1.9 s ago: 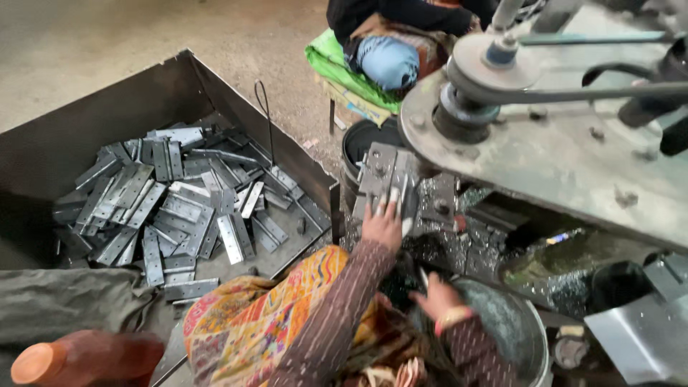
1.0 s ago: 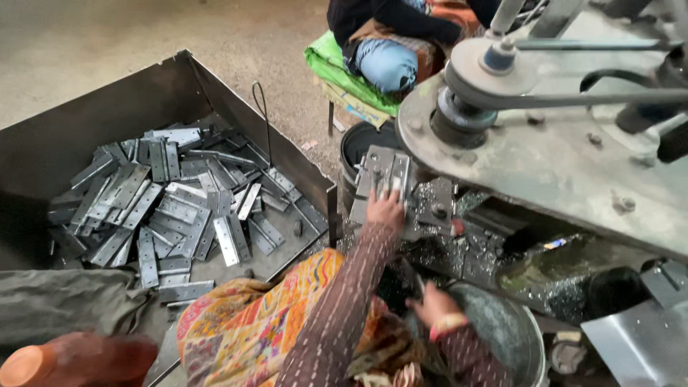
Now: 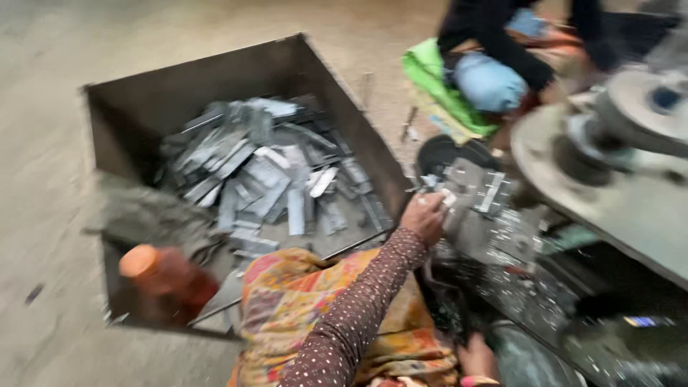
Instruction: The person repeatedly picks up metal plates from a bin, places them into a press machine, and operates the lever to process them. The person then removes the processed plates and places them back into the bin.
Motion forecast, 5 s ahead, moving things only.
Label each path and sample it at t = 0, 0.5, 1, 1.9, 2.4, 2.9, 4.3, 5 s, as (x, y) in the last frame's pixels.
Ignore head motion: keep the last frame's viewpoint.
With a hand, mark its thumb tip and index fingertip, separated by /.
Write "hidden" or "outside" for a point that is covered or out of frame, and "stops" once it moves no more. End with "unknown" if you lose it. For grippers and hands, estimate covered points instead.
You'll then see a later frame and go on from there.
metal press lever: (460, 320) (472, 306) (467, 310) (469, 306) (458, 320) (454, 327) (480, 316) (479, 319)
steel hinge plate: (300, 211) (289, 201) (426, 202) (475, 234) (479, 224) (479, 217) (484, 258) (473, 236)
left hand: (439, 215)/(439, 207) (302, 218)/(287, 207) (408, 236)/(412, 226) (463, 271)/(457, 256) (459, 257)/(459, 247) (463, 249)/(461, 240) (458, 274)/(461, 259) (452, 246)/(443, 236)
right hand: (453, 334)/(470, 332) (459, 323)/(484, 325) (456, 325)/(477, 327) (455, 321)/(478, 322) (446, 334)/(463, 338) (443, 333)/(458, 342) (489, 304)/(510, 301) (490, 311)/(509, 308)

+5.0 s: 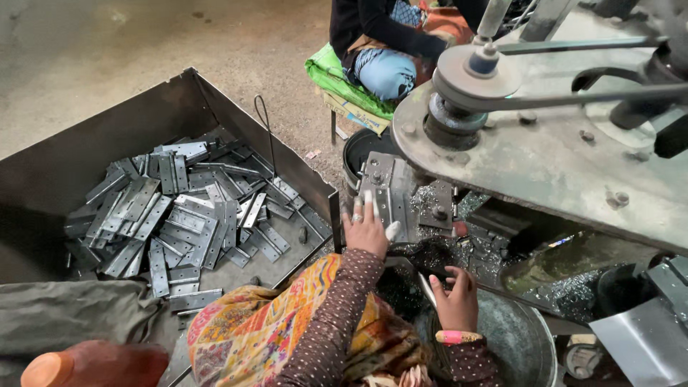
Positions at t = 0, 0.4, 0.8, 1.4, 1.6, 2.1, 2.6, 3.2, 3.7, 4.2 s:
steel hinge plate: (396, 215) (401, 218) (400, 207) (399, 193) (400, 181) stops
steel hinge plate: hidden hidden hidden hidden hidden hidden hidden (228, 222) (348, 199) (404, 226)
left hand: (386, 230)/(376, 223) (402, 241)/(395, 237) (393, 240)/(392, 232) (400, 228)/(396, 222) (410, 220)/(401, 208) (401, 214)/(402, 204) (321, 216)/(314, 203) (230, 234)/(233, 238) (347, 235)/(345, 217) (404, 257)/(398, 249)
right hand: (433, 278)/(449, 269) (425, 283)/(439, 275) (410, 319)/(426, 304) (413, 313)/(431, 308) (413, 306)/(432, 300) (416, 304)/(435, 297) (420, 302)/(438, 294) (417, 288)/(435, 281) (417, 302)/(436, 298) (416, 307)/(435, 297)

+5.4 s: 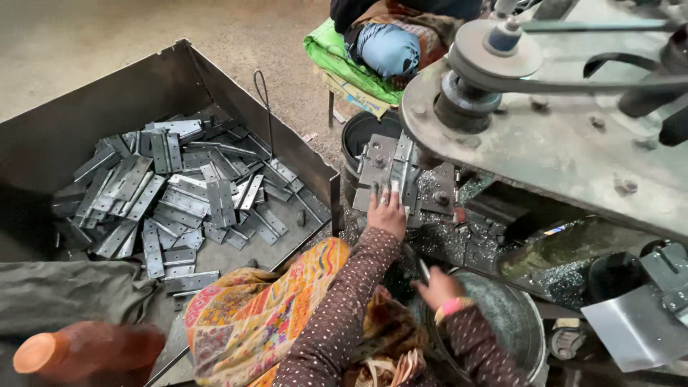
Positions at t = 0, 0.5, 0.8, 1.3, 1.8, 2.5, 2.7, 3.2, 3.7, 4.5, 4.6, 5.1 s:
metal press lever: (421, 268) (420, 270) (415, 281) (416, 284) (432, 278) (428, 279) (423, 275) (420, 272) (422, 273) (415, 287) (418, 285) (421, 283)
steel hinge plate: (400, 183) (405, 175) (402, 169) (402, 167) (417, 229) (399, 208) (406, 202) (405, 197) (404, 191) (404, 184) (405, 182) (407, 172)
left hand: (400, 216)/(399, 206) (406, 211)/(401, 202) (407, 214)/(403, 205) (400, 202)/(398, 199) (403, 247)/(405, 235) (402, 234)/(387, 219) (404, 225)/(399, 213) (402, 219)/(396, 210) (403, 217)/(397, 208) (402, 214)/(397, 205) (402, 215)/(400, 204) (406, 216)/(407, 206)
right hand: (413, 286)/(431, 281) (411, 291)/(430, 283) (405, 298)/(423, 294) (407, 302)/(423, 294) (436, 261)/(455, 253) (433, 267)/(448, 259) (421, 279)/(438, 271) (408, 292)/(426, 281) (412, 292)/(430, 284) (406, 301)/(423, 299) (408, 297)/(427, 294) (409, 298)/(427, 293)

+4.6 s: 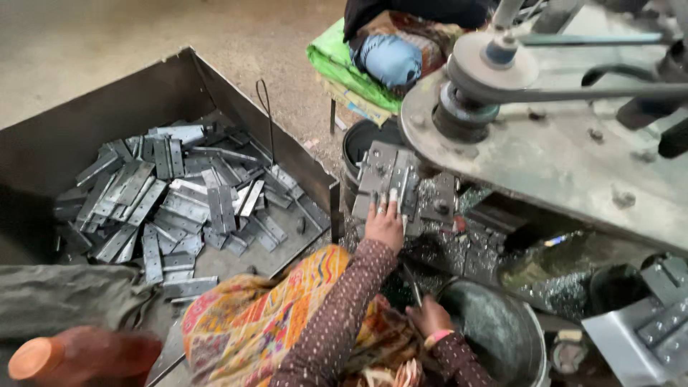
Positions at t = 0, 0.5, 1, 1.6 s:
steel hinge plate: (403, 189) (405, 179) (400, 173) (405, 168)
left hand: (400, 222)/(398, 211) (404, 223)/(405, 213) (400, 207)/(398, 204) (357, 200)/(357, 192)

